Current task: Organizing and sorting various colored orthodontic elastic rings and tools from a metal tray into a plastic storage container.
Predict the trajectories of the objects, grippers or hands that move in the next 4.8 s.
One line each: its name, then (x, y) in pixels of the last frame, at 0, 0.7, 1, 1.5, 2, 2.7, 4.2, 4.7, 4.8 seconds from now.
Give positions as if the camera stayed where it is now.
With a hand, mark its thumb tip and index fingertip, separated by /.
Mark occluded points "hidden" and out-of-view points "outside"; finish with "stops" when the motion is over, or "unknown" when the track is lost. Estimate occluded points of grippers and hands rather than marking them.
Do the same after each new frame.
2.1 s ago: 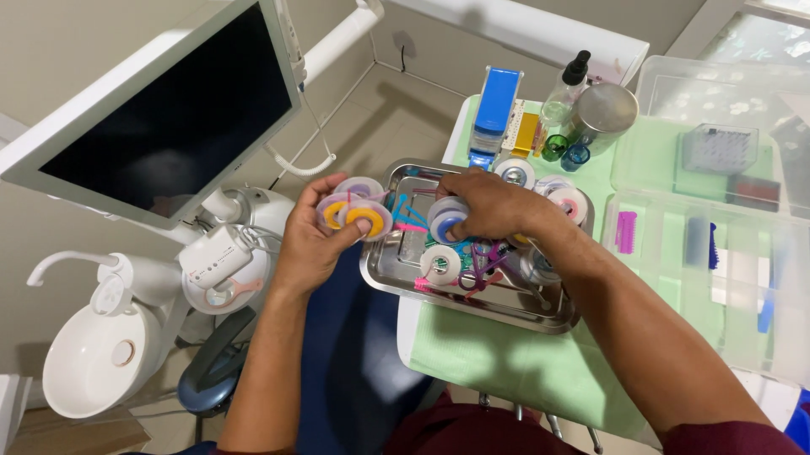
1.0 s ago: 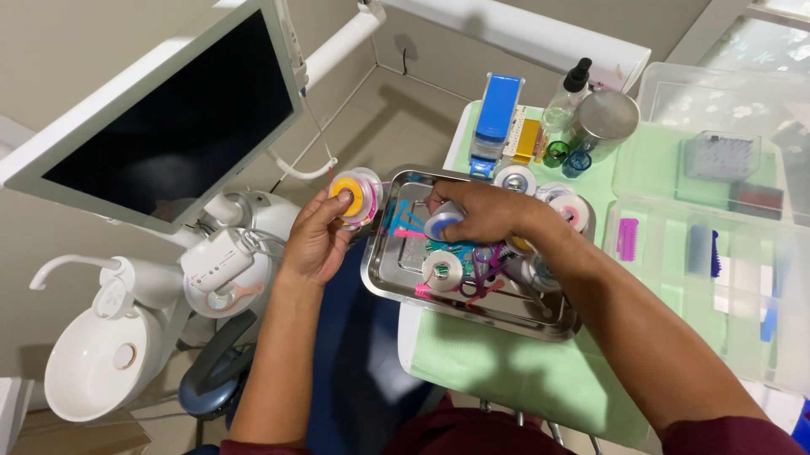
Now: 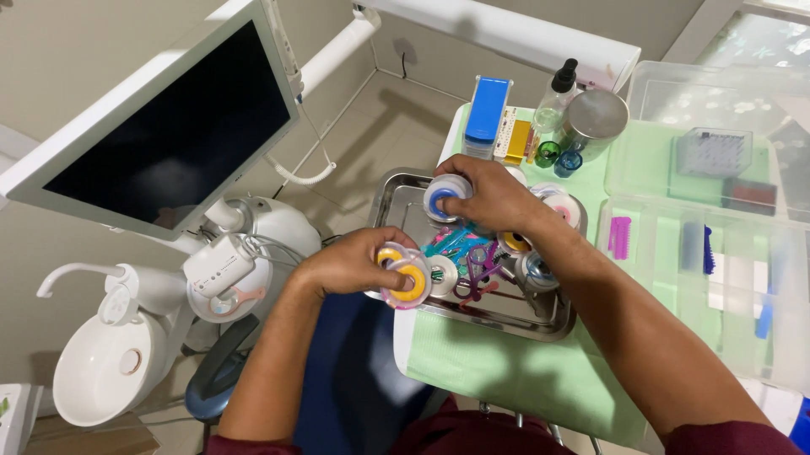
bunch of yellow and pink elastic spools: (402, 276) (387, 201) (401, 209) (398, 221) (402, 222) (406, 218) (436, 238) stops
blue elastic chain spool: (445, 200) (424, 197) (429, 189) (433, 192) (433, 189) hidden (458, 199) stops
grey-purple elastic chain spool: hidden hidden hidden hidden hidden (436, 189) (453, 221) stops
left hand: (406, 287)/(417, 256) (388, 200)/(377, 183) (400, 207)/(388, 193) (392, 213)/(378, 204) (399, 245)/(382, 207) (402, 233)/(403, 203) (417, 258)/(425, 232) (412, 261)/(435, 248) (410, 261)/(439, 246)
right hand: (442, 206)/(440, 175) (430, 189)/(428, 174) (444, 226)/(426, 206) (431, 272)/(398, 220) (432, 246)/(409, 204) (440, 190)/(441, 172) (476, 255)/(456, 235) (490, 258)/(466, 240) (490, 263)/(464, 242)

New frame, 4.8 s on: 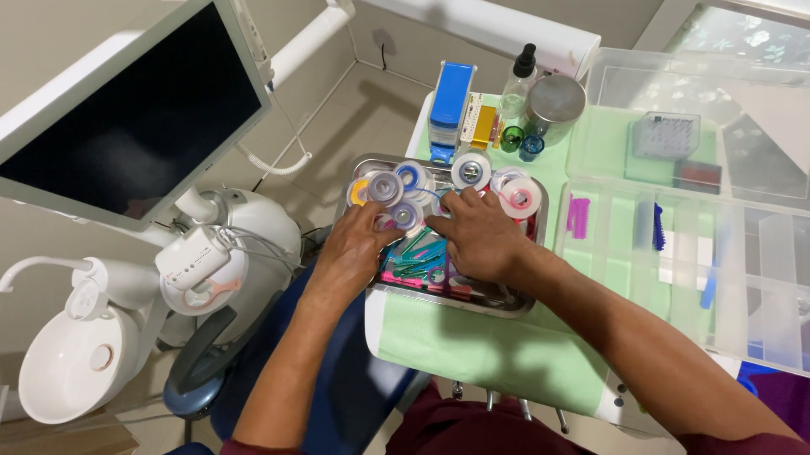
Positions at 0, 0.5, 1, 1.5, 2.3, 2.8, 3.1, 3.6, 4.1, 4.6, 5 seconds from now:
white spool with pink centre: (520, 197) (520, 197) (520, 197) (520, 197) (512, 186) (516, 193) (530, 187) (437, 171) (410, 176) (371, 210) (371, 209)
pale lavender elastic spool: (508, 182) (508, 182) (508, 182) (508, 182) (504, 181) (506, 185) (515, 181) (426, 166) (394, 177) stops
bundle of teal ligature sticks: (415, 257) (415, 257) (410, 276) (432, 267) stops
left hand: (377, 244)/(405, 229) (376, 241)/(407, 213) (349, 228)/(367, 210) (361, 257)/(379, 230) (373, 206)/(355, 179) (374, 207)/(368, 185) (399, 217)/(380, 175) (397, 219)/(366, 162) (377, 231)/(361, 192) (345, 223)/(345, 194) (371, 231)/(357, 197)
right hand: (455, 245)/(431, 225) (429, 261)/(404, 253) (423, 260)/(401, 252) (426, 260)/(402, 235) (512, 194)/(517, 170) (509, 213)/(518, 159) (514, 207)/(529, 178) (423, 175)/(437, 150) (402, 163)/(420, 157) (361, 218)/(359, 193) (469, 166)/(482, 144)

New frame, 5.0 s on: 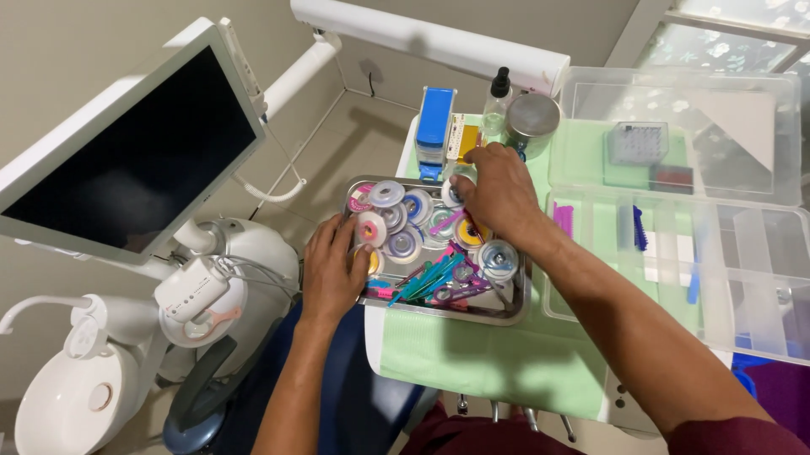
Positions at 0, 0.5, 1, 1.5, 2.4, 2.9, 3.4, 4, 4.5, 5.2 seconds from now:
white spool with dark blue centre: (453, 192) (467, 182) (406, 224) hidden hidden hidden hidden hidden hidden hidden
yellow elastic chain spool: (472, 231) (472, 231) (472, 231) (474, 228) (488, 207) (488, 222) (488, 221) (487, 220) (400, 218) (383, 258)
orange elastic chain spool: hidden hidden hidden hidden (432, 183) (407, 240) (436, 247) hidden hidden hidden
mint green elastic chain spool: (442, 224) (442, 224) hidden hidden hidden hidden hidden hidden (346, 251) (346, 256)
purple ligature tie stick: (447, 221) (447, 221) (447, 221) (447, 221) (410, 187) (388, 236) (434, 243) (451, 266) stops
left hand: (367, 249)/(352, 218) (371, 246)/(360, 213) (396, 237)/(403, 199) (440, 245)/(436, 213) (415, 184)/(412, 179) (389, 238)/(390, 237) (425, 256)/(427, 238) (432, 257)/(442, 241) (343, 249)/(330, 234) (343, 248)/(330, 238)
right hand: (456, 181)/(467, 159) (465, 186)/(481, 167) (412, 241)/(408, 218) (479, 241)/(493, 214) (498, 213)/(508, 200) (500, 209)/(498, 198) (476, 248)/(465, 239) (494, 218)/(492, 203) (416, 230)/(409, 215) (436, 241)/(415, 228)

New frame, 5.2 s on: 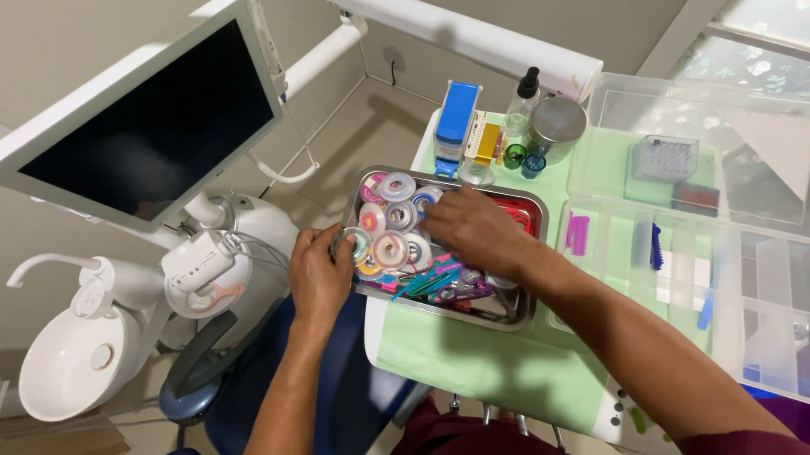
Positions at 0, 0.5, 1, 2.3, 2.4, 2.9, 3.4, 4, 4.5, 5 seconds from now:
yellow elastic chain spool: (390, 249) (390, 249) (388, 251) (356, 238) (357, 237) (360, 234) (369, 241) (383, 250) (383, 250) hidden
light blue elastic chain spool: (506, 268) (506, 268) (506, 268) (506, 268) (506, 268) (506, 268) (506, 268) (506, 268) (509, 278) (369, 222)
left hand: (349, 237)/(338, 226) (350, 237)/(341, 227) (381, 263)/(374, 239) (350, 231)/(339, 218) (353, 227)/(343, 221) (348, 217)/(335, 206) (397, 218)/(390, 204) (494, 258)/(488, 241) (501, 298)/(515, 246) (369, 222)/(360, 193)
right hand: (444, 239)/(424, 223) (455, 181)/(501, 142) (467, 175)/(503, 157) (398, 251)/(391, 233) (395, 252)/(392, 230) (421, 367)/(416, 339) unknown

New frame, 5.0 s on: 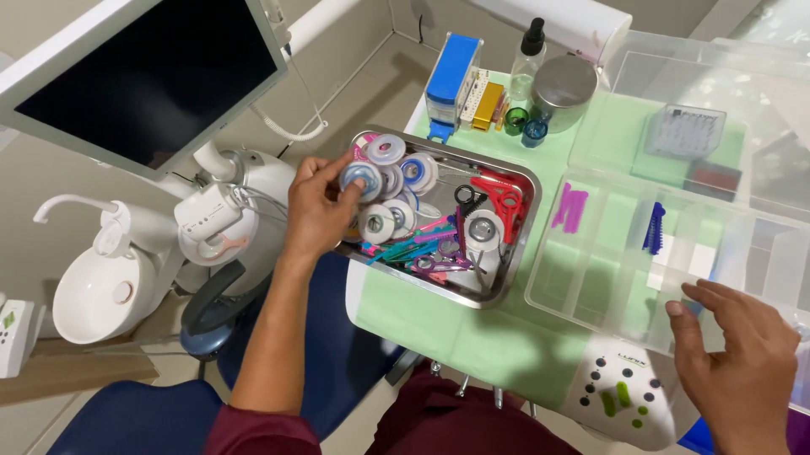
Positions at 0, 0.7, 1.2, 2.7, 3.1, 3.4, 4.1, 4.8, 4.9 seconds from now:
light blue elastic chain spool: (361, 181) (363, 186) (377, 179) stops
bundle of teal ligature sticks: (408, 250) (408, 250) (408, 250) hidden hidden (445, 247) (439, 258) stops
left hand: (362, 182)/(354, 151) (365, 235)/(363, 195) (376, 246)/(382, 204) (353, 238)/(379, 198) stops
right hand: (679, 306)/(691, 303) (617, 281)/(623, 277) (415, 269)/(412, 233) (394, 258)/(371, 233) (377, 250)/(374, 244) (361, 258)/(366, 248) (353, 265)/(355, 244) (411, 263)/(411, 251) (394, 258)/(392, 248)

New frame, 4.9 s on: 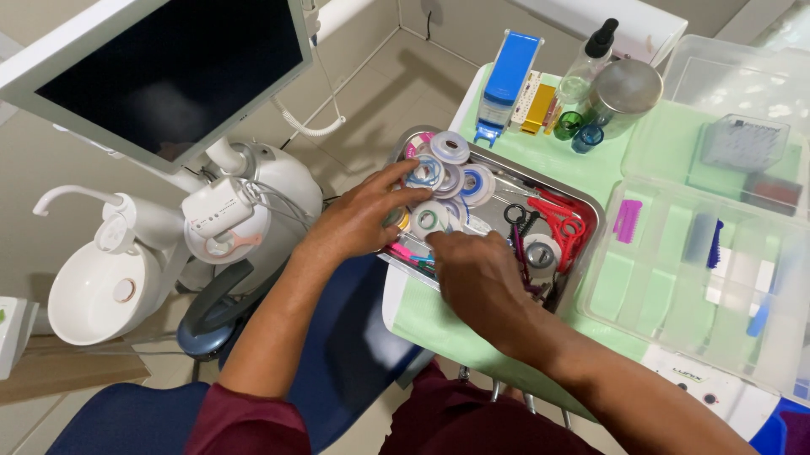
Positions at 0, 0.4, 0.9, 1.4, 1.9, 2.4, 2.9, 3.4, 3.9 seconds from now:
pink ligature tie stick: (402, 250) (402, 250) (402, 250) (445, 246) (487, 242) (528, 237) (609, 244) (681, 261) (748, 263)
purple ligature tie stick: hidden hidden hidden hidden hidden hidden (488, 246) (508, 235) (532, 216)
left hand: (391, 234)/(428, 196) (392, 234)/(428, 197) (392, 238)/(429, 196) (398, 235)/(428, 196) (402, 240)/(421, 203) (418, 239)/(429, 211) (477, 278)/(473, 260) (494, 255)/(504, 245) (514, 230)/(516, 211)
right hand: (440, 262)/(437, 252) (404, 251)/(415, 257) (434, 251)/(438, 253) (431, 272)/(404, 257) (455, 247)/(456, 240) (533, 242)/(536, 235) (599, 259)/(610, 258) (646, 271)/(658, 276) (685, 273)/(686, 249)

